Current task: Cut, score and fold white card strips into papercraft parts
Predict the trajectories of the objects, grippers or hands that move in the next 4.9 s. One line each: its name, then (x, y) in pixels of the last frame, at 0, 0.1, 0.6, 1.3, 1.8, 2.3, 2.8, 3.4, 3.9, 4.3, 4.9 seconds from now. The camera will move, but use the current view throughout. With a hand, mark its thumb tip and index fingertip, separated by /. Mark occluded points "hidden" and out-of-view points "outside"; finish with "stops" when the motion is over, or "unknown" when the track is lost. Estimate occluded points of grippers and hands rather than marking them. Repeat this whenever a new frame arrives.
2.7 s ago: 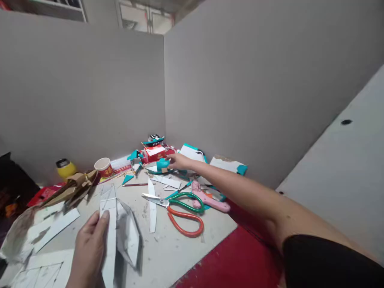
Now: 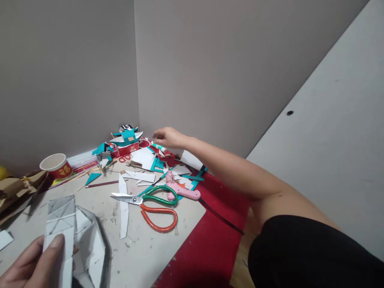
pointed white card strip: hidden hidden hidden (64, 283) outside outside outside (30, 269) (58, 274) outside (93, 254)
right hand: (155, 144)/(153, 143) (169, 159)/(167, 159) (176, 168)/(165, 161) (148, 172)/(145, 173) (70, 240)/(88, 237) (55, 264)/(88, 249) (70, 235)/(87, 243) (139, 234)/(147, 236) (110, 247)/(114, 249) (72, 249)/(87, 245) (83, 214)/(93, 216)

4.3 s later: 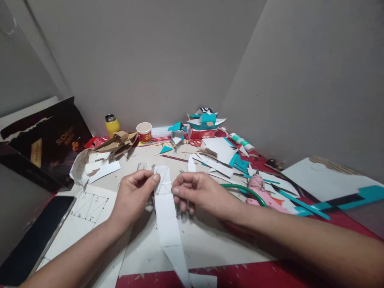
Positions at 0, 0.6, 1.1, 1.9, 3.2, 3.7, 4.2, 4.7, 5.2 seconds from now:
pointed white card strip: (168, 220) (182, 202) (167, 193) (165, 182) (186, 185) (201, 167) (200, 165) (199, 162) (205, 154)
left hand: (161, 175)/(158, 183) (150, 156)/(149, 157) (157, 164)/(158, 162) (151, 156)/(152, 157) (167, 179)/(167, 187) (154, 161)/(156, 159) (155, 162)/(152, 162) (163, 173)/(162, 164) (161, 174)/(162, 169)
right hand: (168, 189)/(174, 193) (173, 169)/(177, 174) (163, 168)/(170, 167) (168, 159)/(171, 159) (169, 176)/(170, 173) (203, 164)/(209, 168) (212, 190)/(212, 193) (195, 162)/(197, 149) (199, 143)/(196, 143)

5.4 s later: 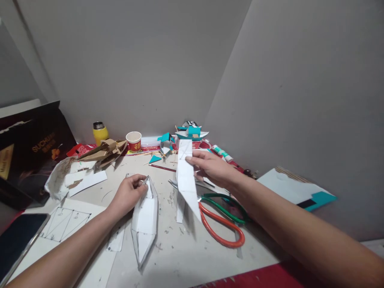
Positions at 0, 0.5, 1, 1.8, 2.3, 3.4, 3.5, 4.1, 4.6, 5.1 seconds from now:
pointed white card strip: (187, 178) (179, 197) (180, 193) (180, 193) (180, 193) (180, 193) (180, 193) (180, 193) (180, 193) (188, 184)
white card boat hull: (145, 221) (144, 218) (150, 221) (163, 222) (162, 207) (158, 204) (155, 200) (154, 198) stops
orange and green scissors: (216, 214) (216, 214) (216, 214) (216, 214) (216, 214) (216, 215) (220, 215) (228, 200) (254, 194) (274, 184)
left hand: (149, 186)/(149, 182) (146, 183)/(146, 182) (149, 181)/(152, 178) (150, 183)/(146, 173) (142, 182)/(144, 180) (145, 185)/(147, 183) (142, 183)/(144, 180) (148, 178)/(142, 175) (162, 161)/(157, 163) (175, 165)/(171, 163)
right hand: (185, 158)/(185, 163) (174, 180)/(176, 180) (153, 187)/(151, 190) (159, 187)/(163, 194) (194, 190)/(189, 186) (225, 218)/(222, 216) (227, 218)/(226, 217) (222, 213)/(222, 205) (222, 192)/(223, 201) (243, 181)/(237, 184)

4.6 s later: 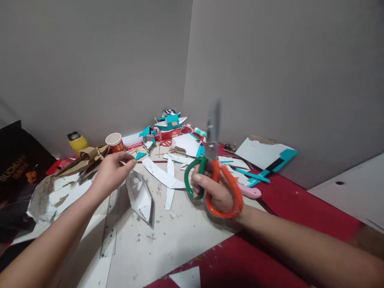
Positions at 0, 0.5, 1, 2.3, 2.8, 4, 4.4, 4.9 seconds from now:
pointed white card strip: (162, 176) (170, 176) (181, 214) (151, 234) (180, 232) (187, 235) (186, 239) (190, 239)
orange and green scissors: (213, 172) (226, 160) (201, 178) (194, 176) stops
clear plastic ruler: (110, 228) (110, 228) (110, 228) (110, 228) (110, 228) (138, 248) (169, 231) (181, 237)
left hand: (139, 161)/(136, 164) (156, 161)/(152, 160) (165, 170)/(166, 167) (153, 182)/(151, 194) (119, 186)/(107, 192) (139, 201)/(131, 207) (168, 189)/(161, 193) (171, 193)/(165, 197)
right hand: (192, 177)/(196, 185) (207, 162)/(205, 166) (181, 185)/(184, 183) (182, 188)/(178, 180) (176, 207)/(187, 213) (177, 196)/(185, 202) (176, 197)/(183, 202) (175, 198)/(178, 199)

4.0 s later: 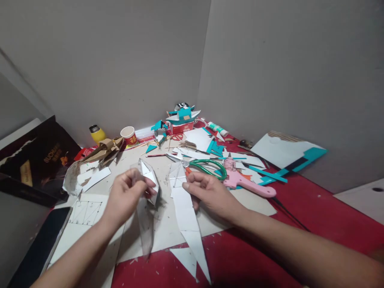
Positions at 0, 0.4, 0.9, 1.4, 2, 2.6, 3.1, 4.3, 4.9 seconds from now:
pointed white card strip: (187, 216) (186, 219) (189, 219) (196, 220) (194, 223) (190, 212) (191, 212) (178, 207) (167, 211)
clear plastic ruler: (145, 220) (171, 210) (181, 216) (182, 216) (182, 216) (182, 213) (185, 215) (173, 207) (180, 208)
left hand: (147, 184)/(140, 188) (172, 176)/(166, 179) (175, 181)/(170, 184) (174, 181)/(169, 188) (172, 179)/(170, 186) (174, 180)/(174, 184) (177, 180)/(174, 185) (167, 173)/(174, 180) (162, 168)/(166, 169)
right hand: (181, 184)/(187, 189) (180, 184)/(186, 189) (179, 185)/(182, 187) (178, 189)/(183, 186) (178, 188)/(181, 182) (178, 188)/(182, 182) (178, 183)/(184, 197) (170, 197)/(178, 201) (179, 189)/(185, 196)

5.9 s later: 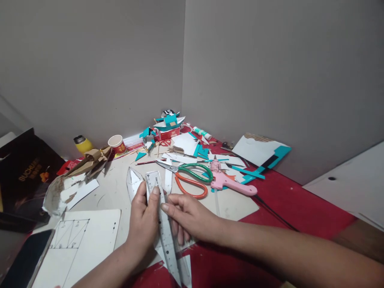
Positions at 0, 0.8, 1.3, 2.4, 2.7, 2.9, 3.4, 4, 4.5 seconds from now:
pointed white card strip: (162, 228) (169, 232) (170, 224) (171, 226) (170, 226) (167, 225) (165, 225) (164, 229) (159, 228)
orange and green scissors: (189, 175) (189, 175) (189, 175) (189, 175) (189, 175) (189, 175) (186, 176) (195, 172) (195, 183)
left hand: (159, 187)/(160, 186) (171, 198)/(167, 177) (174, 198)/(175, 192) (175, 198)/(172, 191) (174, 197)/(173, 189) (167, 193)/(167, 191) (163, 194)/(163, 190) (157, 195)/(159, 188) (156, 194)/(156, 184)
right hand: (159, 205)/(167, 216) (170, 196)/(169, 190) (171, 188)/(173, 184) (171, 188)/(168, 178) (170, 189)/(167, 179) (176, 173)/(171, 171) (196, 179)/(195, 180) (199, 178)/(205, 174) (179, 190)/(186, 184)

